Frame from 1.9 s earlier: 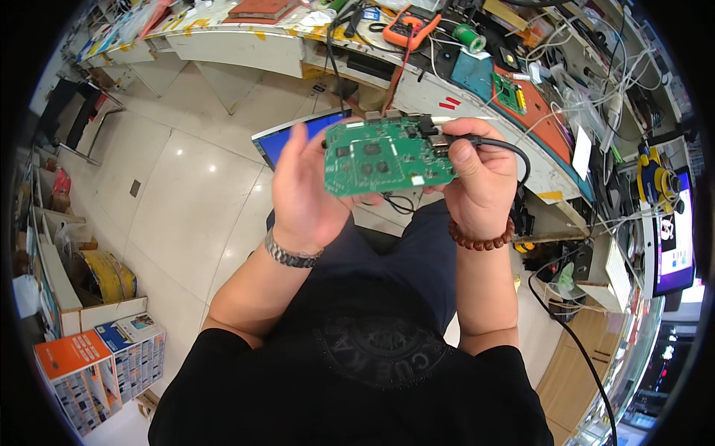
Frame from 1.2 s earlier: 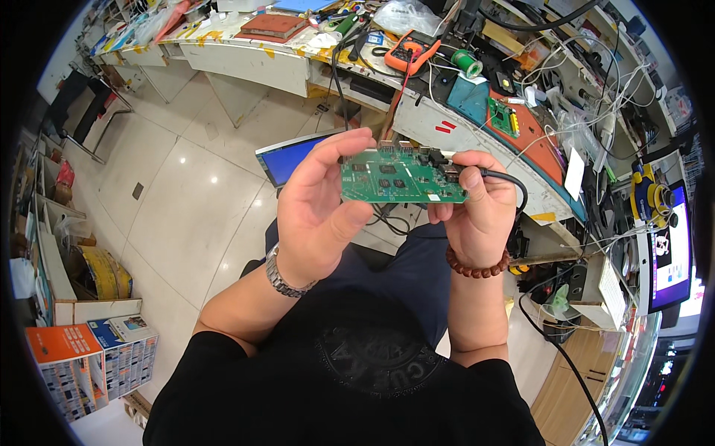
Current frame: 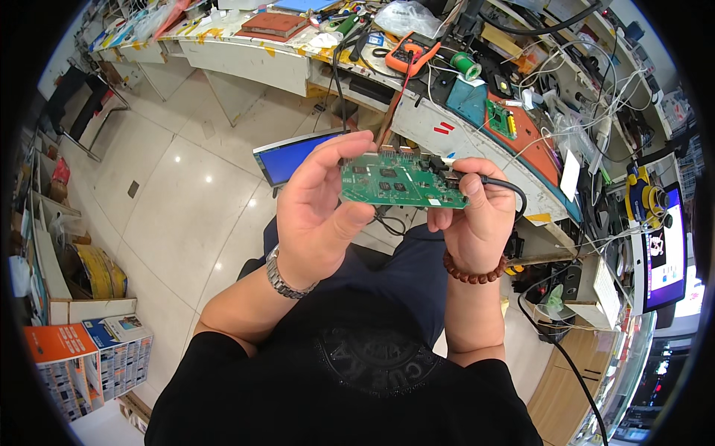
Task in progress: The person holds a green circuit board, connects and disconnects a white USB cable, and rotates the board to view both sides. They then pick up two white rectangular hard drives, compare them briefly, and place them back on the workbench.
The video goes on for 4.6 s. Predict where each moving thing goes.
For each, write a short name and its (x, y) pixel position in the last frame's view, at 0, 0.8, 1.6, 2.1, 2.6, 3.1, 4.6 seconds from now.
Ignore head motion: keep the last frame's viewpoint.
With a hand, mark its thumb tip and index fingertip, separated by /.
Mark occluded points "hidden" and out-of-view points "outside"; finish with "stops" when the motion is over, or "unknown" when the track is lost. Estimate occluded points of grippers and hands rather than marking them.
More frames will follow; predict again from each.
green circuit board with rounded corners: (402, 180) (407, 179) (403, 185) (408, 182) (407, 185) (371, 176) (405, 138)
black HDMI cable: (508, 185) (505, 186) (519, 201) (519, 197) (513, 198) (511, 217) (501, 156)
white USB cable: hidden hidden (478, 141) (477, 142) (469, 138) (490, 135) (464, 99)
left hand: (362, 213)/(361, 137) (389, 218)/(365, 136) (351, 218)/(360, 134) (365, 213)/(366, 136) (364, 217)/(365, 139) (290, 174)/(355, 118) (366, 143)/(370, 98)
right hand: (472, 172)/(453, 163) (482, 174)/(455, 160) (473, 193)/(463, 174) (481, 184)/(463, 171) (481, 190)/(465, 172) (434, 214)/(450, 174) (462, 154)/(453, 133)

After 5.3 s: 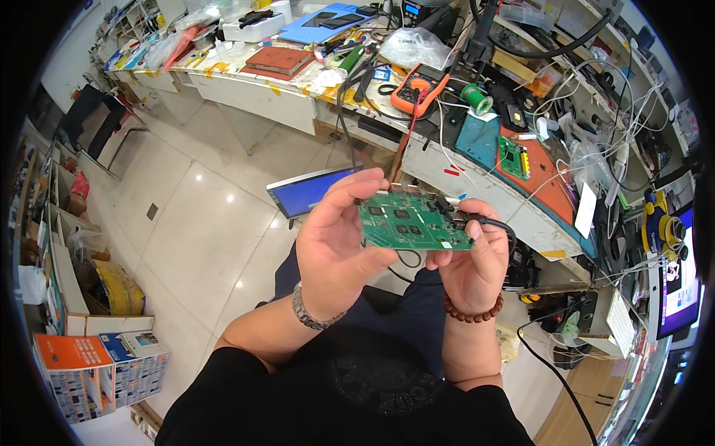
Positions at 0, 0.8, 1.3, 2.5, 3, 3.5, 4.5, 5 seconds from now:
green circuit board with rounded corners: (413, 220) (418, 223) (411, 220) (371, 245) (347, 257) (349, 262) (362, 291) (373, 293)
black HDMI cable: (503, 226) (452, 217) (478, 200) (435, 166) (418, 168) (426, 173) (431, 189) (437, 189)
white USB cable: (449, 156) (422, 157) (464, 171) (438, 186) (413, 189) (419, 195) (439, 218) (441, 220)
left hand: (397, 262)/(374, 180) (430, 276)/(389, 179) (411, 277)/(387, 191) (337, 221)/(398, 238) (300, 232)/(396, 235) (299, 233)/(401, 237) (305, 284)/(422, 269) (327, 299)/(427, 268)
right hand: (475, 225)/(461, 200) (465, 222)/(439, 201) (459, 214)/(447, 185) (417, 212)/(408, 197) (419, 241)/(412, 225) (417, 250)/(411, 233) (419, 277)/(414, 252) (424, 276)/(417, 251)

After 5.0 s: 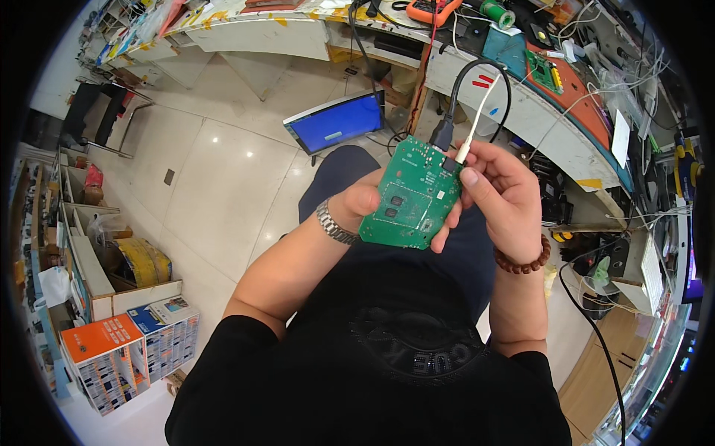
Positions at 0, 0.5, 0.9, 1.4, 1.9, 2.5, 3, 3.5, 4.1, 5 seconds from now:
green circuit board with rounded corners: (411, 194) (432, 200) (444, 210) (443, 207) (482, 181) (491, 194) (489, 195) (482, 192) (420, 183) (417, 188)
black HDMI cable: (475, 64) (487, 65) (490, 58) (450, 45) (320, 96) (312, 121) (313, 126) (314, 114) (484, 162) (484, 146)
white USB cable: (483, 104) (485, 104) (479, 98) (451, 86) (406, 59) (390, 74) (388, 76) (378, 68) (504, 113) (498, 95)
left hand: (356, 193)/(470, 166) (408, 212)/(473, 164) (431, 257)/(466, 151) (437, 245)/(453, 142) (467, 191)/(470, 131) (466, 200)/(458, 137) (468, 207)/(455, 141) (472, 205)/(451, 132) (425, 207)/(421, 138) (417, 218)/(407, 134)
right hand: (469, 174)/(457, 147) (470, 171)/(460, 142) (467, 172)/(459, 137) (465, 177)/(467, 134) (496, 228)/(522, 210) (509, 232)/(530, 217) (509, 232)/(530, 217) (501, 235)/(518, 219) (461, 171)/(455, 160) (457, 146)/(448, 150)

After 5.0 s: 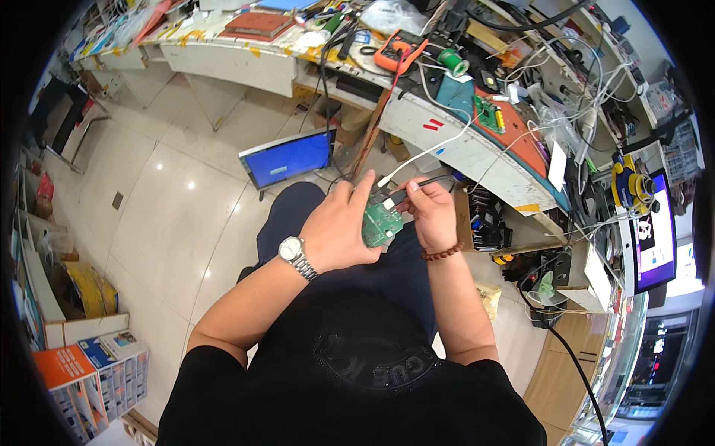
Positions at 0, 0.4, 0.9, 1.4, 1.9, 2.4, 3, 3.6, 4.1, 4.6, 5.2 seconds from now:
green circuit board with rounded corners: (378, 221) (364, 213) (351, 213) (433, 96) (483, 76) stops
green circuit board with yellow ports: (488, 115) (488, 115) (488, 115) (488, 115) (488, 115) (491, 116) (506, 80) (428, 200) (420, 221) (423, 220) (378, 175)
black HDMI cable: (428, 182) (431, 165) (395, 205) (375, 210) stops
white USB cable: (450, 139) (446, 142) (464, 154) (439, 152) (431, 153) (467, 161) (493, 151) (487, 122) (474, 133) (440, 126) (439, 121)
left hand: (376, 248)/(369, 173) (362, 246)/(354, 176) (352, 239)/(345, 173) (440, 119)/(425, 65) (479, 88)/(477, 50) (482, 136)/(483, 100) (495, 79)/(489, 63) (418, 192)/(418, 163) (411, 208)/(414, 181) (410, 206)/(408, 162) (362, 165)/(411, 159)
right hand: (411, 183)/(402, 187) (423, 169)/(414, 166) (420, 166)/(415, 177) (416, 211)/(422, 201) (438, 210)/(435, 217) (466, 202)/(460, 213) (465, 204)/(459, 204) (455, 142)/(443, 139) (434, 169)/(430, 171) (476, 162)/(456, 167) (463, 226)/(452, 231)

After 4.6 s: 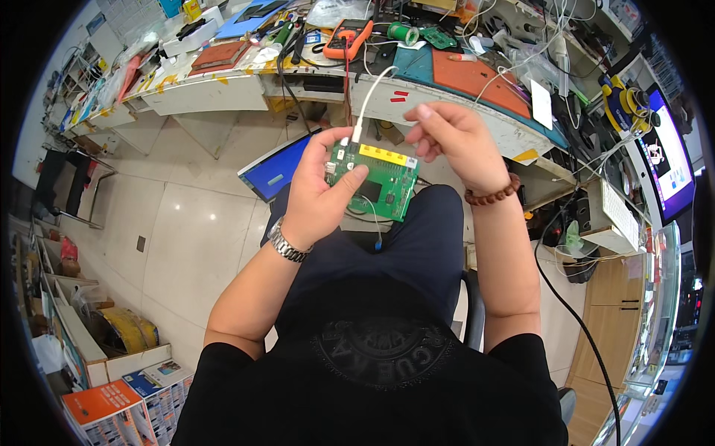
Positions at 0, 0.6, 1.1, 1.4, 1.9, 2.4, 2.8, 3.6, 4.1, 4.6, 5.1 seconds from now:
green circuit board with yellow ports: (373, 180) (310, 148) (308, 170) (294, 176) (297, 182) (322, 186) (343, 192) (348, 168) (446, 103) (459, 87) (481, 62)
white USB cable: (371, 90) (361, 85) (365, 94) (336, 88) (335, 87) (357, 89) (384, 95) (385, 74) (462, 62) (474, 52) (482, 38)
left hand: (365, 171)/(353, 132) (304, 145)/(347, 128) (316, 158)/(356, 139) (306, 162)/(342, 134) (304, 166)/(344, 134) (331, 170)/(363, 146) (348, 175)/(386, 159) (349, 156)/(382, 141) (433, 93)/(460, 95) (450, 80)/(476, 80) (467, 57)/(484, 59)
right hand: (418, 111)/(405, 124) (447, 185)/(440, 193) (424, 213)/(430, 216) (425, 210)/(430, 213) (427, 206)/(433, 210) (424, 207)/(429, 211) (424, 208)/(429, 211) (429, 217)/(431, 216) (494, 224)/(493, 226) (502, 209)/(501, 208) (491, 163)/(490, 164)

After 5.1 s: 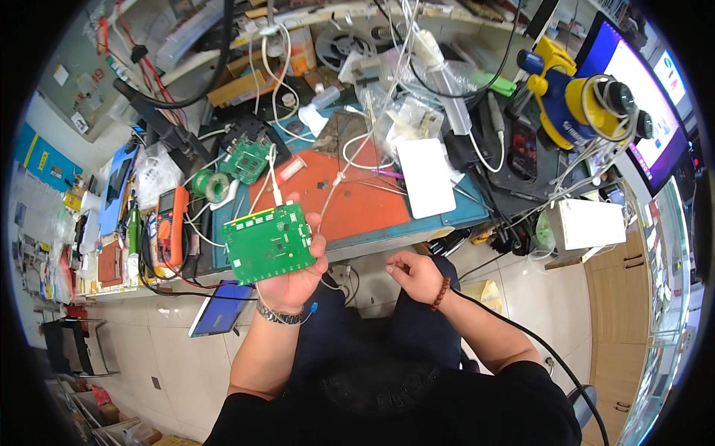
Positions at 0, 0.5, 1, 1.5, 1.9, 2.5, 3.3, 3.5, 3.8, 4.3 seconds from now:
green circuit board with yellow ports: (269, 243) (271, 311) (254, 317) (225, 331) (231, 329) (237, 331) (232, 332) (241, 331) (253, 329) (250, 331)
white USB cable: (273, 162) (251, 239) (222, 241) (185, 265) (189, 264) (196, 262) (197, 262) (211, 258) (228, 255) (208, 262)
small clear plastic bag: (413, 120) (413, 120) (413, 120) (413, 120) (413, 120) (409, 136) (464, 279) (520, 304) (558, 310) hidden
left hand: (258, 230)/(293, 192) (265, 307)/(287, 266) (241, 311)/(265, 271) (190, 331)/(227, 287) (188, 336)/(231, 284) (193, 338)/(236, 291) (188, 345)/(226, 293) (197, 353)/(237, 286) (206, 348)/(251, 285) (202, 333)/(250, 292)
right hand: (391, 270)/(391, 266) (409, 319)/(408, 311) (471, 308)/(472, 302) (466, 328)/(467, 324) (469, 333)/(470, 328) (390, 179)/(403, 167) (485, 279)/(481, 274) (519, 312)/(515, 307) (540, 322)/(536, 323) (491, 327)/(494, 326)

